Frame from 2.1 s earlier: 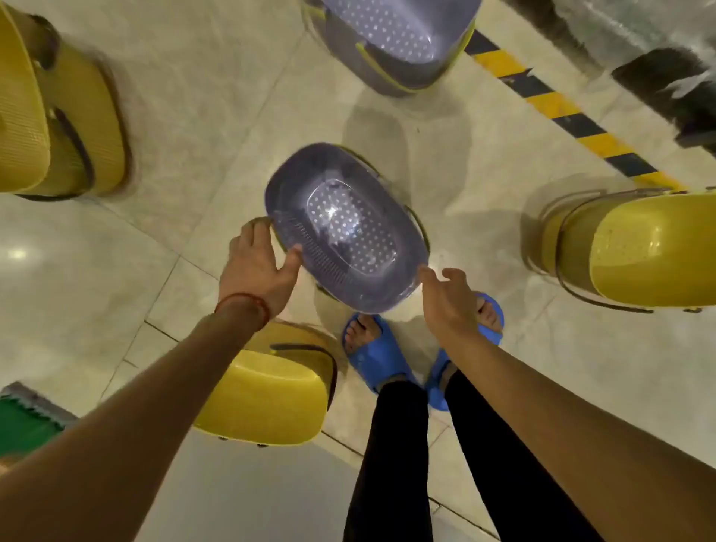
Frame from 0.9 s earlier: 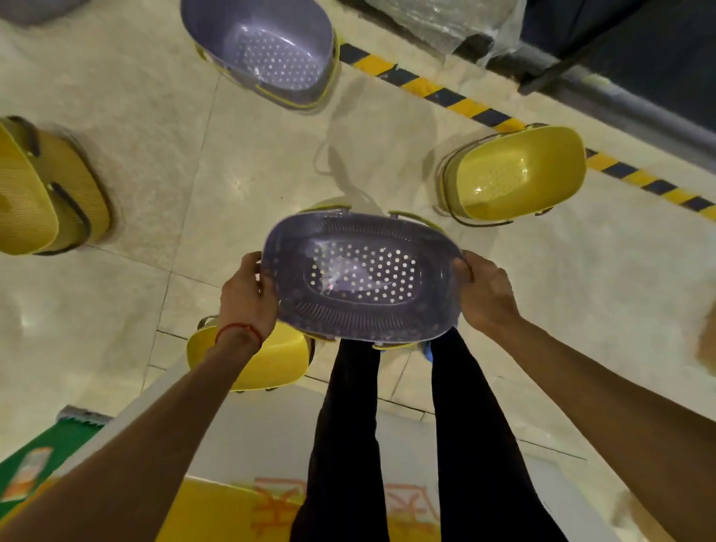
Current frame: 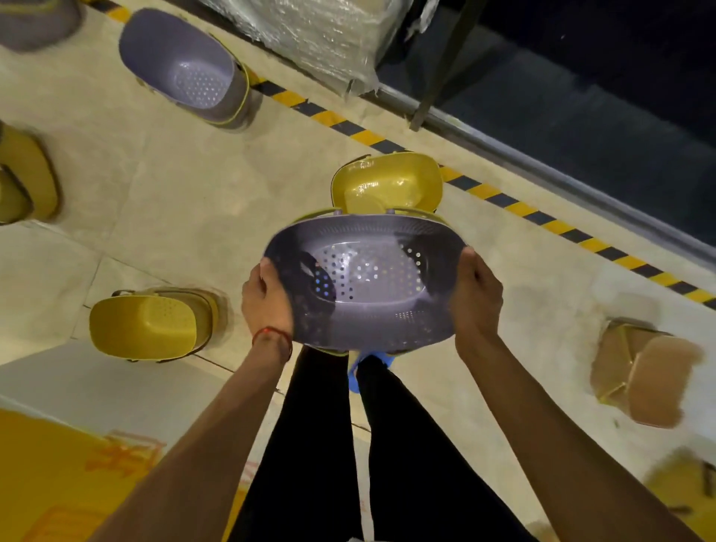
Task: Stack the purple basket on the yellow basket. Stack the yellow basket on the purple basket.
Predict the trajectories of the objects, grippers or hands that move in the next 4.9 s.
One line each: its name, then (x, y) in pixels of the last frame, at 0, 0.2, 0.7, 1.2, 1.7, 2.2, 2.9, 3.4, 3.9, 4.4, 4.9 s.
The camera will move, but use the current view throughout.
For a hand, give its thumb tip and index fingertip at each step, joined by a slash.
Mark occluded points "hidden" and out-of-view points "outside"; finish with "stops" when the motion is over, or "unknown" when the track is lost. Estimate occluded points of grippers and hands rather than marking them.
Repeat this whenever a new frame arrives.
purple perforated basket: (365, 283) (377, 274) (393, 225) (396, 202) (389, 210) (431, 170) stops
left hand: (260, 260)/(272, 262) (273, 243)/(294, 253) (302, 188)/(315, 201) (326, 167)/(333, 179) (326, 178)/(334, 187) (348, 190)/(340, 200) (359, 191)/(340, 198) (120, 313)/(102, 299) outside outside outside
right hand: (470, 251)/(451, 258) (476, 233)/(462, 236) (474, 164)/(457, 179) (464, 142)/(456, 150) (449, 158)/(443, 164) (447, 177)/(457, 181) (432, 132)/(431, 126) (307, 113)/(298, 102) outside outside outside

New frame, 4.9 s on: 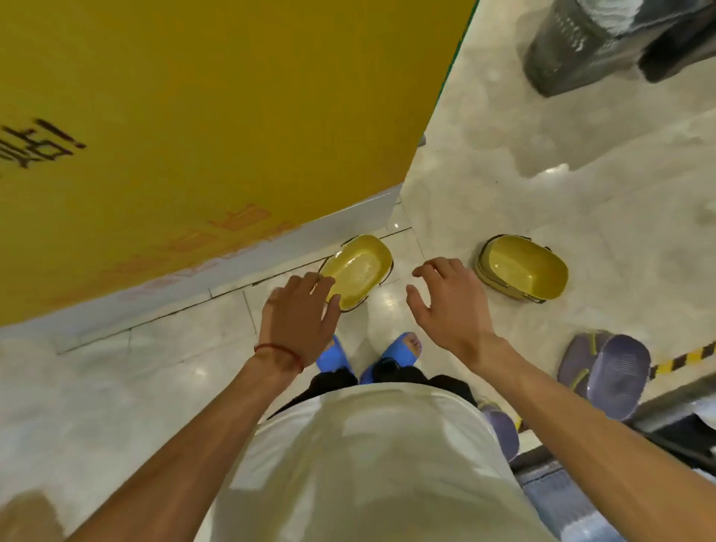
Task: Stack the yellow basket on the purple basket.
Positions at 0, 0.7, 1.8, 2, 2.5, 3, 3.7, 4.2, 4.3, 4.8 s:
yellow perforated basket: (357, 270) (357, 270) (356, 275) (357, 285) (347, 332) (316, 388) outside outside outside outside
left hand: (333, 296)/(327, 287) (339, 298)/(332, 298) (328, 293)/(320, 293) (322, 306)/(316, 306) (293, 385)/(291, 383) (275, 528)/(280, 511) outside outside outside outside
right hand: (415, 287)/(421, 277) (391, 260)/(390, 254) (374, 242)/(373, 239) (378, 246)/(374, 248) (365, 265)/(362, 272) (298, 301)/(292, 305) outside outside outside outside

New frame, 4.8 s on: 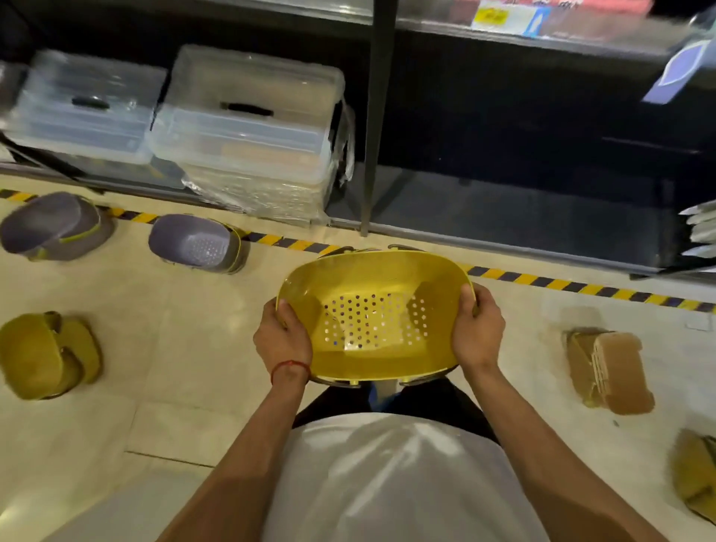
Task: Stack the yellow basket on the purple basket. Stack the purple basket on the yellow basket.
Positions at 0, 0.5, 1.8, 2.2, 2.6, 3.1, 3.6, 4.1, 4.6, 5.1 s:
yellow perforated basket: (375, 316) (381, 310) (363, 302) (363, 300) (346, 293) stops
left hand: (275, 301)/(279, 300) (300, 300)/(302, 303) (308, 298)/(311, 300) (310, 297)/(313, 301) (330, 296)/(318, 294) (340, 302)/(324, 299) (264, 381)/(242, 374) (95, 436)/(80, 419) outside outside
right hand: (472, 285)/(461, 285) (455, 247)/(445, 251) (394, 255)/(391, 257) (392, 258)/(390, 255) (395, 267)/(395, 257) (397, 276)/(389, 267) (308, 315)/(298, 298) (136, 365)/(135, 338) (24, 262)/(41, 246) outside/(7, 165)

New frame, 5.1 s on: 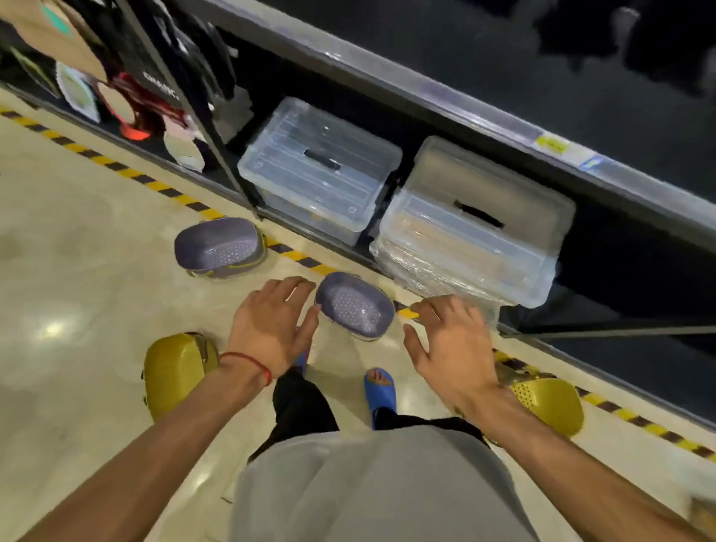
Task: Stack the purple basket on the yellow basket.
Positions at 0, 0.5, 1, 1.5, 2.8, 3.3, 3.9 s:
purple perforated basket: (356, 305) (356, 305) (356, 305) (354, 307) (388, 361) (481, 507) outside
left hand: (313, 306)/(306, 292) (316, 281)/(318, 274) (325, 297)/(325, 291) (331, 281)/(325, 280) (366, 288)/(360, 293) (468, 393)/(452, 392) (670, 489)/(631, 495)
right hand: (415, 325)/(420, 313) (382, 304)/(389, 305) (381, 322)/(385, 322) (392, 313)/(393, 315) (459, 411)/(440, 409) outside outside

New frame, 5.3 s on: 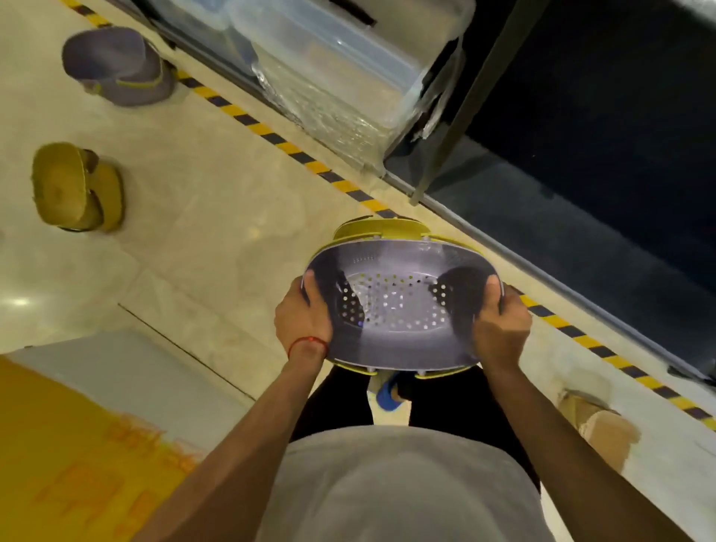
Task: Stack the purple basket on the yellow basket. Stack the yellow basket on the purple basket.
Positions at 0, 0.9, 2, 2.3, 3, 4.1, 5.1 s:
purple perforated basket: (403, 305) (391, 253) (386, 251) (370, 250) stops
left hand: (303, 271)/(313, 283) (325, 237)/(326, 239) (339, 245)/(325, 245) (355, 261)/(341, 254) (255, 336)/(244, 320) outside outside
right hand: (500, 280)/(489, 285) (449, 232)/(447, 230) (436, 241)/(443, 237) (432, 256)/(433, 247) (336, 291)/(332, 275) outside outside

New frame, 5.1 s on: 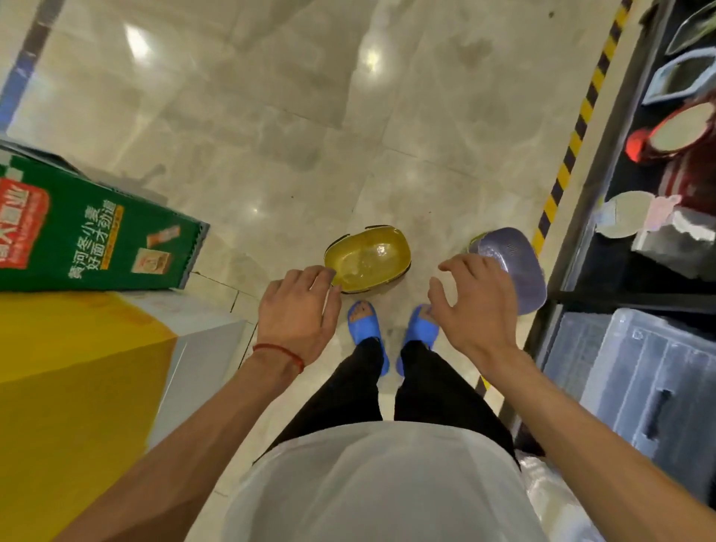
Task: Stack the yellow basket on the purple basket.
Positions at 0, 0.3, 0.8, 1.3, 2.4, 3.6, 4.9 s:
yellow perforated basket: (367, 258) (367, 258) (367, 258) (369, 264) (361, 264) (307, 468) outside
left hand: (333, 287)/(328, 276) (353, 266)/(346, 259) (341, 274)/(332, 265) (329, 261)/(321, 264) (299, 264)/(308, 272) outside outside
right hand: (440, 280)/(447, 270) (426, 245)/(430, 240) (399, 246)/(402, 246) (399, 236)/(405, 235) (393, 219)/(398, 238) (242, 423)/(271, 426) outside

